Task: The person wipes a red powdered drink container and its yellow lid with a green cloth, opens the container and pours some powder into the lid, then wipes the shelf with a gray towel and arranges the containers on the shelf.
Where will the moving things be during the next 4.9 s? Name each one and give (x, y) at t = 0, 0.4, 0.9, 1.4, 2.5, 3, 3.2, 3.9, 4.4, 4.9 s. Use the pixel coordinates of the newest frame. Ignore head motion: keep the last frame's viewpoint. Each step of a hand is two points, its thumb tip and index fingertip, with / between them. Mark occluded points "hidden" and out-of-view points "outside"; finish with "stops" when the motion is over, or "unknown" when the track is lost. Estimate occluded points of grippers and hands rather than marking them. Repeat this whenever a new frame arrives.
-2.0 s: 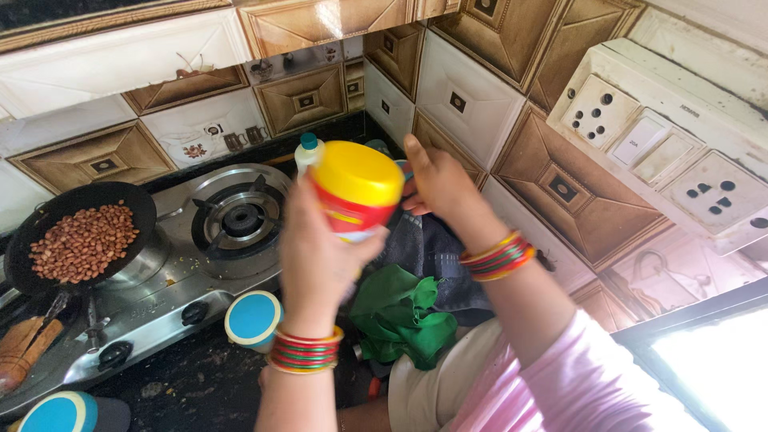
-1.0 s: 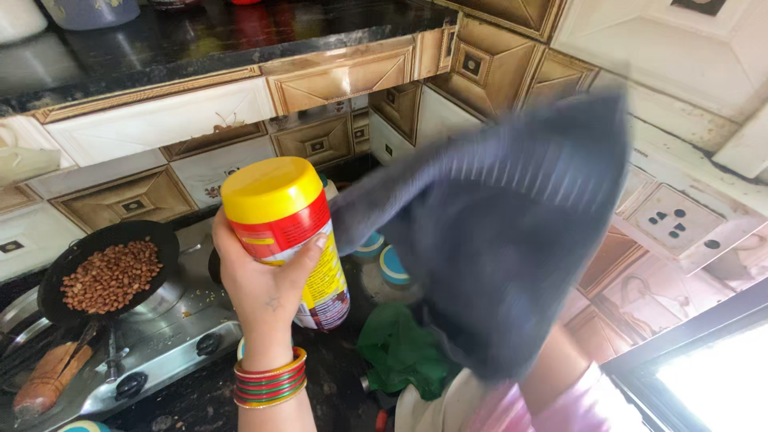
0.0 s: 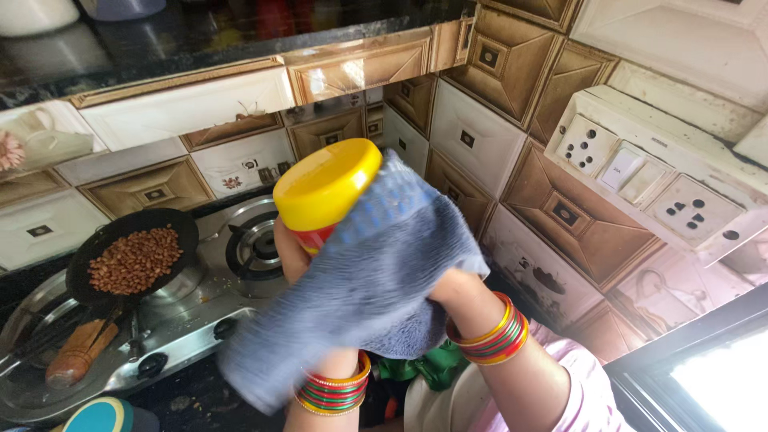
red Complan container with yellow lid: (330, 216) (365, 188) outside outside hidden (421, 103) (394, 77) (394, 76) (410, 50) (407, 67)
gray-blue towel: (366, 276) (457, 299) (550, 191) (554, 186) (483, 124) (453, 73) (506, 183) (446, 242) (456, 229) (452, 209)
left hand: (364, 241)/(314, 196) (283, 183)/(331, 123) outside outside (526, 157)/(502, 77) (485, 93)/(388, 25) (453, 90)/(354, 30) (396, 88)/(365, 34) (408, 81)/(377, 69) (333, 113)/(424, 84)
right hand: (363, 263)/(368, 187) (426, 281)/(431, 227) (538, 62)/(576, 3) outside (478, 49)/(451, 29) outside (420, 135)/(423, 92) (436, 170)/(430, 131) (440, 193)/(442, 137) (473, 171)/(470, 133)

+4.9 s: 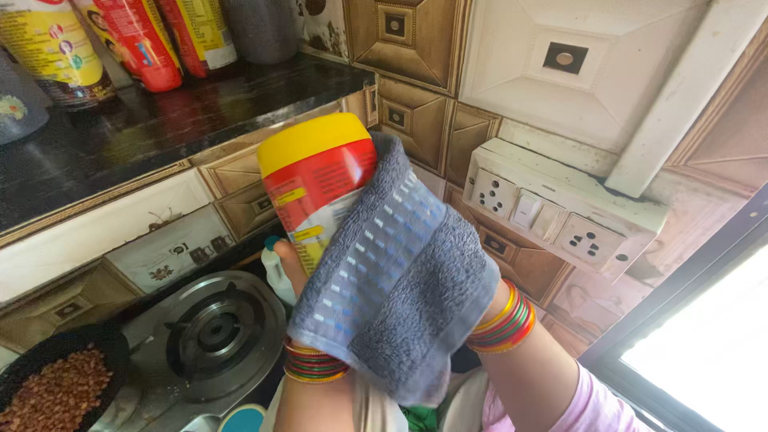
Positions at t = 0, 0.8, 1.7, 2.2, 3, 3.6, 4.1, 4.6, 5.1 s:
red Complan container with yellow lid: (322, 198) (320, 185) (308, 270) (244, 282) (312, 269) (236, 245) (292, 114) (342, 35) (348, 109)
gray-blue towel: (396, 282) (390, 250) (327, 169) (415, 318) (371, 265) (319, 288) (402, 320) (414, 219) (452, 232)
left hand: (259, 262)/(342, 201) (320, 215)/(335, 171) (311, 220)/(266, 174) (245, 261)/(240, 247) (296, 242)/(267, 197) (248, 262)/(266, 204) (214, 125)/(277, 73) (383, 45)/(323, 20) (303, 91)/(353, 82)
right hand: (402, 262)/(394, 224) (372, 219)/(362, 184) (316, 104)/(328, 94) (407, 223)/(426, 215) (243, 235)/(221, 167) (218, 187)/(234, 174) (409, 147)/(363, 156) (399, 116)/(418, 67) (414, 46)/(397, 43)

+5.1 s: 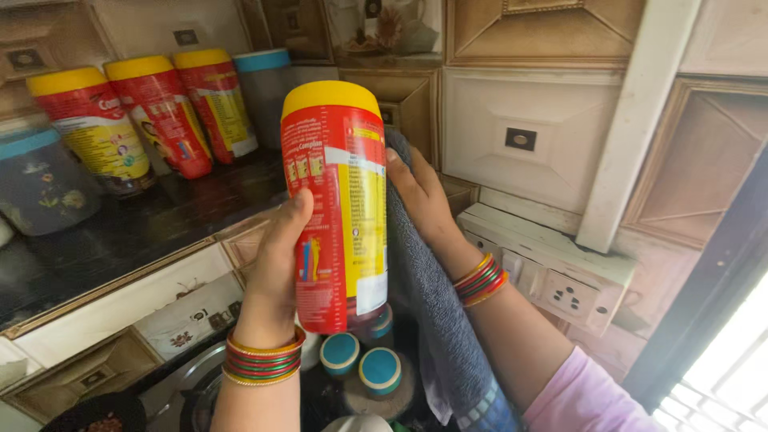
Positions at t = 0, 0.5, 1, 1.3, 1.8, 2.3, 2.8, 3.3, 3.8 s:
red Complan container with yellow lid: (338, 206) outside (4, 176) (78, 160) (63, 156) (33, 162) (23, 163) (17, 159) (3, 152)
gray-blue towel: (438, 300) (296, 228) (275, 251) (285, 262) (275, 248) stops
left hand: (301, 198)/(343, 184) outside (44, 193)/outside (108, 176)/(19, 151) (97, 172)/(17, 150) (75, 176)/outside (45, 181)/(11, 146) (81, 204)/(51, 174) (92, 182)/(70, 168)
right hand: (392, 151)/(382, 145) (240, 111)/(265, 84) (221, 196)/(240, 181) (224, 198)/(243, 180) (228, 200)/(244, 180) (228, 199)/(245, 178) (225, 202)/(240, 181) (227, 201)/(243, 179) (233, 201)/(249, 181)

